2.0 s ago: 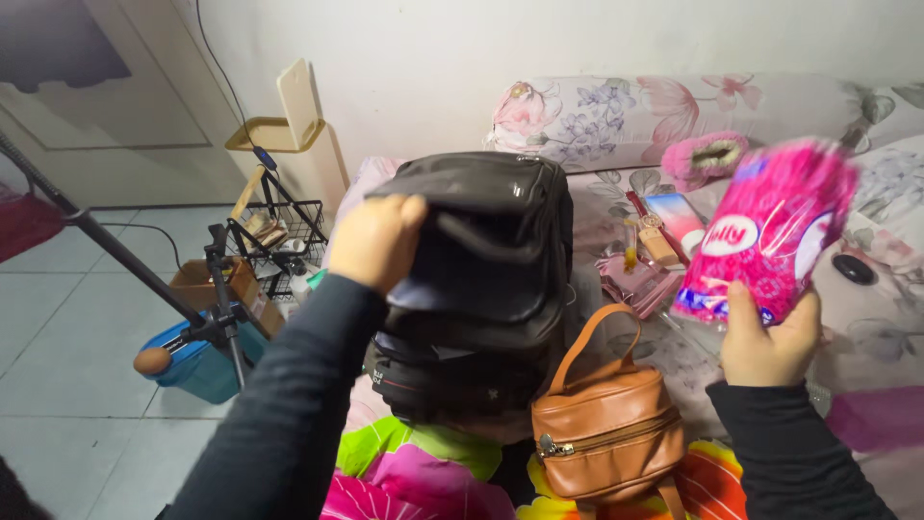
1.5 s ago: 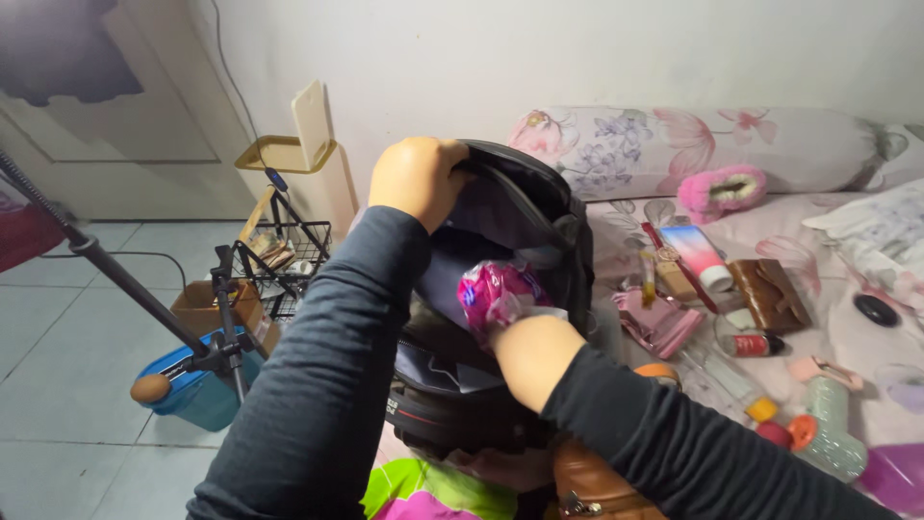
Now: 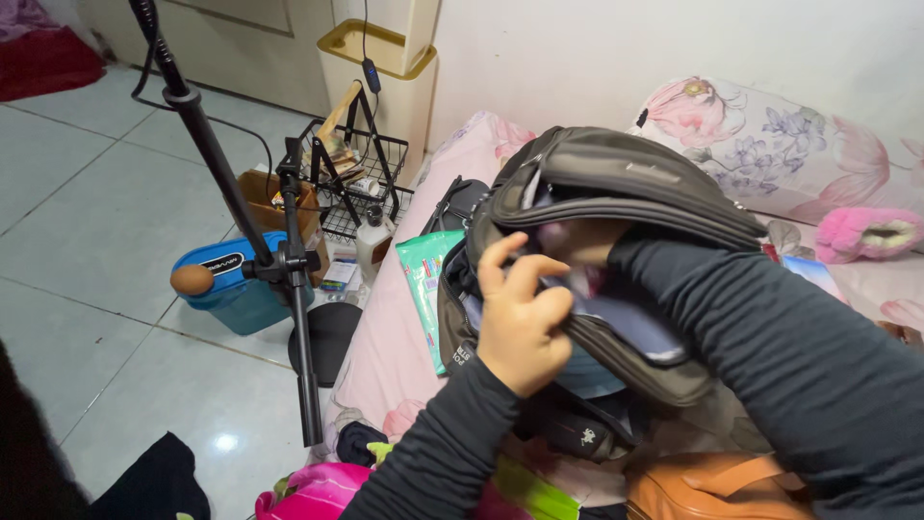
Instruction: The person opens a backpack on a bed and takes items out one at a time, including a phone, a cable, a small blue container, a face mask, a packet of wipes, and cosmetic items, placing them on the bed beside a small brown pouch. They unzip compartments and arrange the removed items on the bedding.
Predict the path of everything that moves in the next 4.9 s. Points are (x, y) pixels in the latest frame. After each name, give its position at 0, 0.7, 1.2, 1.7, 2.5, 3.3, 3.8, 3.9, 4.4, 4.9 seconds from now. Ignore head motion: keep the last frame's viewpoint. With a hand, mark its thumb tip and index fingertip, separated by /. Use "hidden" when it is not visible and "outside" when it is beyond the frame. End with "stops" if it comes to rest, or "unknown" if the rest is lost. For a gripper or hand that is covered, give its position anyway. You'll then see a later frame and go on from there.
dark olive backpack: (599, 282) (624, 289) (624, 289) (624, 289) (624, 289) (633, 301) (636, 315) (627, 318) (615, 304) (637, 309)
green wet wipes packet: (427, 289) (433, 256) (409, 293) (524, 364) (558, 435) (720, 465) (609, 353) (661, 353) (813, 438) (802, 276)
left hand: (554, 319)/(564, 308) (438, 268)/(415, 256) (418, 301)/(406, 277) (512, 428)/(498, 354) (469, 402)/(551, 387) (507, 202)/(597, 205) (516, 153)/(620, 174) (608, 267)/(629, 200) (582, 366)/(663, 333) (673, 161)/(682, 140)
right hand: (550, 254)/(543, 214) (557, 249)/(565, 218) (607, 382)/(600, 333) (616, 499)/(583, 412) outside outside/(820, 516) (691, 446)/(661, 374) (741, 462)/(728, 391) outside/(897, 493) (909, 349)/outside

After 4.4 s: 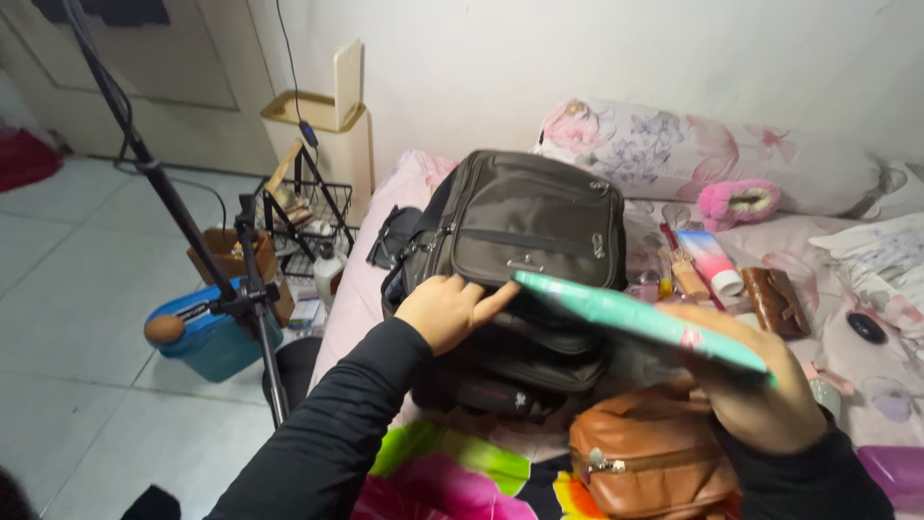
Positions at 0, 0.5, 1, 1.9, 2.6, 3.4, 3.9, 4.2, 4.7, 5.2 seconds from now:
dark olive backpack: (513, 267) (529, 269) (532, 253) (519, 269) (495, 249) (512, 254) (495, 276) stops
green wet wipes packet: (642, 324) (620, 214) (525, 275) (486, 191) (464, 216) hidden hidden hidden hidden hidden
shiny pink face mask sachet: (671, 316) (671, 316) (671, 316) (671, 316) (671, 316) (671, 316) (671, 316) (671, 316) (678, 319) (715, 305)
left hand: (477, 302)/(518, 262) (505, 150)/(504, 135) (509, 136)/(505, 116) (513, 201)/(478, 157) (478, 282)/(481, 268) (484, 316)/(490, 299) (478, 364)/(481, 329) (632, 403)/(625, 399) (717, 439)/(708, 394) (687, 360)/(665, 314)
right hand: (684, 358)/(661, 327) (664, 241)/(660, 194) (557, 300)/(537, 257) (507, 210)/(512, 201) (482, 201)/(485, 199) (474, 202)/(487, 179) (552, 387)/(536, 353) (796, 288)/(797, 279) (707, 316)/(720, 303) (785, 294)/(786, 271)

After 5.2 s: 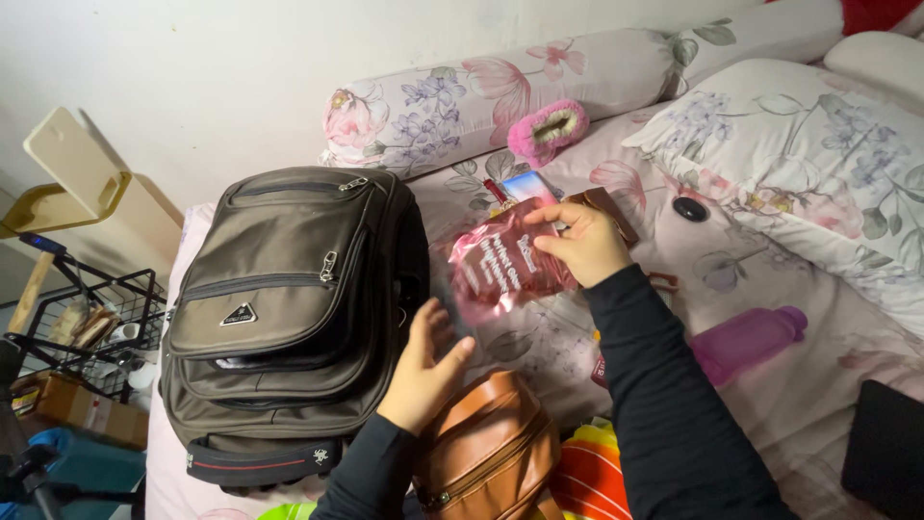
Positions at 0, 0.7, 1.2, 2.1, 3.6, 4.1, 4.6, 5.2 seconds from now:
dark olive backpack: (289, 321) (311, 307) (307, 310) (289, 315) (260, 326) (236, 327) (253, 359) (253, 359)
shiny pink face mask sachet: (508, 261) (494, 226) (544, 229) (519, 253) (306, 288) hidden hidden hidden
left hand: (468, 346)/(443, 303) (231, 338)/(221, 316) (192, 256)/(182, 252) (280, 424)/(265, 393) (238, 280)/(235, 276) (207, 328)/(199, 307) (232, 445)/(229, 402) (489, 410)/(487, 399)
right hand: (533, 242)/(525, 218) (510, 251)/(500, 238) (545, 238)/(548, 226) (524, 260)/(529, 252) (279, 374)/(261, 348) (288, 332)/(292, 298) (339, 418)/(353, 390) (560, 348)/(581, 326)

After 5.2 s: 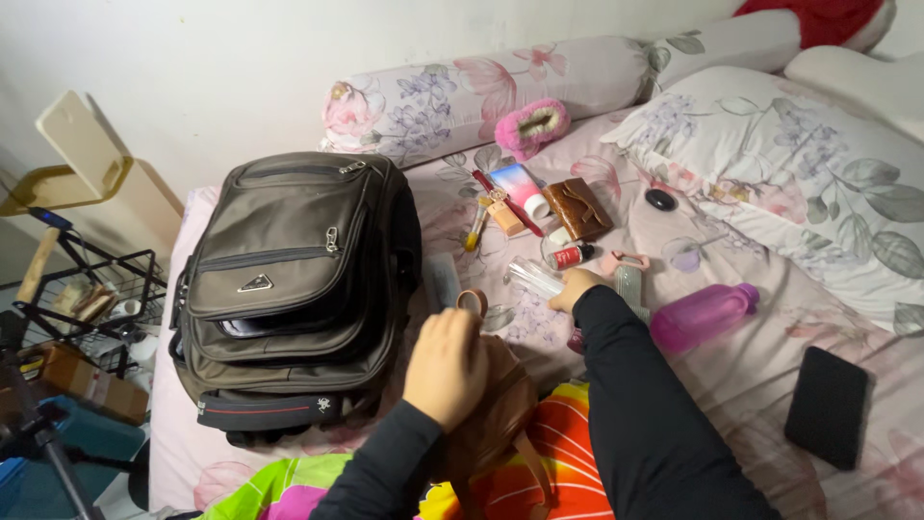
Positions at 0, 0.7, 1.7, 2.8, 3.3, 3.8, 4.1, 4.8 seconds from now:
dark olive backpack: (296, 292) (296, 292) (207, 303) (264, 281) (257, 278) (260, 277) (273, 292) (273, 292)
clear bottle with orange cap: (539, 280) (376, 299) (173, 344) (253, 355) hidden hidden hidden hidden
left hand: (477, 339)/(475, 330) (338, 319)/(316, 288) outside/(132, 212) (188, 206)/(168, 192) (177, 220)/(161, 200) (203, 321)/(181, 275) (195, 358)/(109, 305) (458, 385)/(459, 376)
right hand: (540, 307)/(558, 290) (442, 291)/(449, 226) (238, 346)/(198, 310) (297, 360)/(260, 332) (239, 287)/(213, 250) (205, 315)/(184, 295) (284, 397)/(263, 381) (600, 246)/(594, 246)

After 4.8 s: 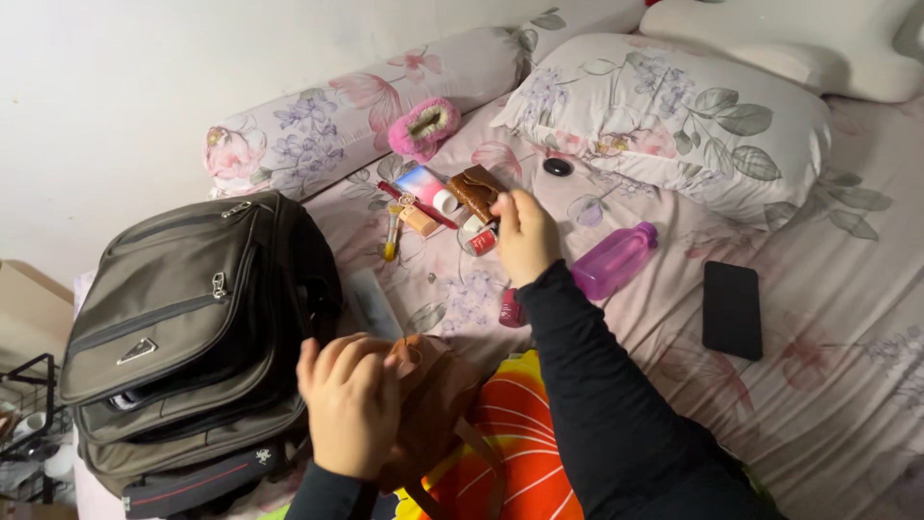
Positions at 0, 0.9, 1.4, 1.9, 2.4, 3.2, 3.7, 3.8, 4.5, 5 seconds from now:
dark olive backpack: (195, 347) (195, 347) (145, 358) (184, 346) (206, 327) (197, 333) (202, 330) (202, 335) (204, 343) (204, 343)
dark pink roll-on bottle: (513, 306) (407, 263) (274, 389) (175, 308) (178, 368) hidden hidden hidden hidden hidden
small red-label bottle with black cap: (482, 241) (482, 241) (482, 241) (482, 241) (482, 241) (482, 241) (482, 241) (482, 241) (482, 241) (467, 260)
left hand: (391, 367)/(389, 358) (155, 426)/(172, 421) outside/(36, 374) (69, 412)/(67, 425) (126, 411)/(93, 405) (74, 400)/(63, 405) (72, 416)/(51, 420) (75, 424)/(53, 429) (411, 370)/(398, 355) (476, 327)/(458, 296)
right hand: (493, 205)/(489, 208) (385, 298)/(366, 274) (250, 427)/(217, 397) (156, 336)/(140, 315) (163, 390)/(142, 367) (47, 330)/(41, 314) (146, 384)/(153, 375) (177, 410)/(186, 400) (487, 211)/(490, 211) (440, 237)/(465, 221)

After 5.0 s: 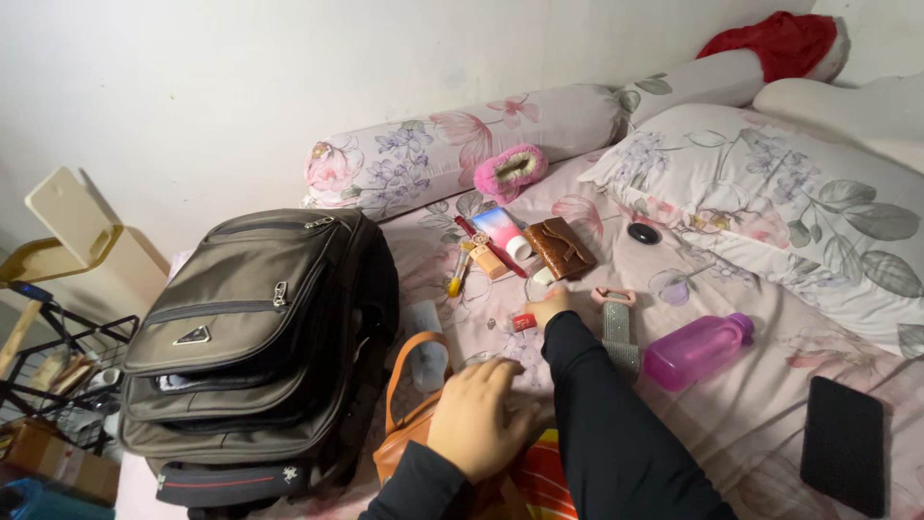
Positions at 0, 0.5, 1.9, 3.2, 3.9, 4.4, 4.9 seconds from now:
dark olive backpack: (257, 354) (257, 354) (215, 361) (264, 333) (250, 341) stops
small red-label bottle with black cap: (527, 319) (467, 300) (360, 338) hidden hidden hidden hidden
left hand: (530, 412)/(517, 371) (455, 423)/(416, 378) outside/(52, 405) (135, 414)/(94, 405) (156, 457)/(99, 445) (510, 337)/(500, 288) (474, 319)/(450, 286)
right hand: (505, 294)/(535, 282) (471, 294)/(485, 299) (276, 399)/(279, 380) (153, 396)/(153, 377) (304, 382)/(301, 365) (502, 272)/(499, 266) (461, 274)/(461, 244)

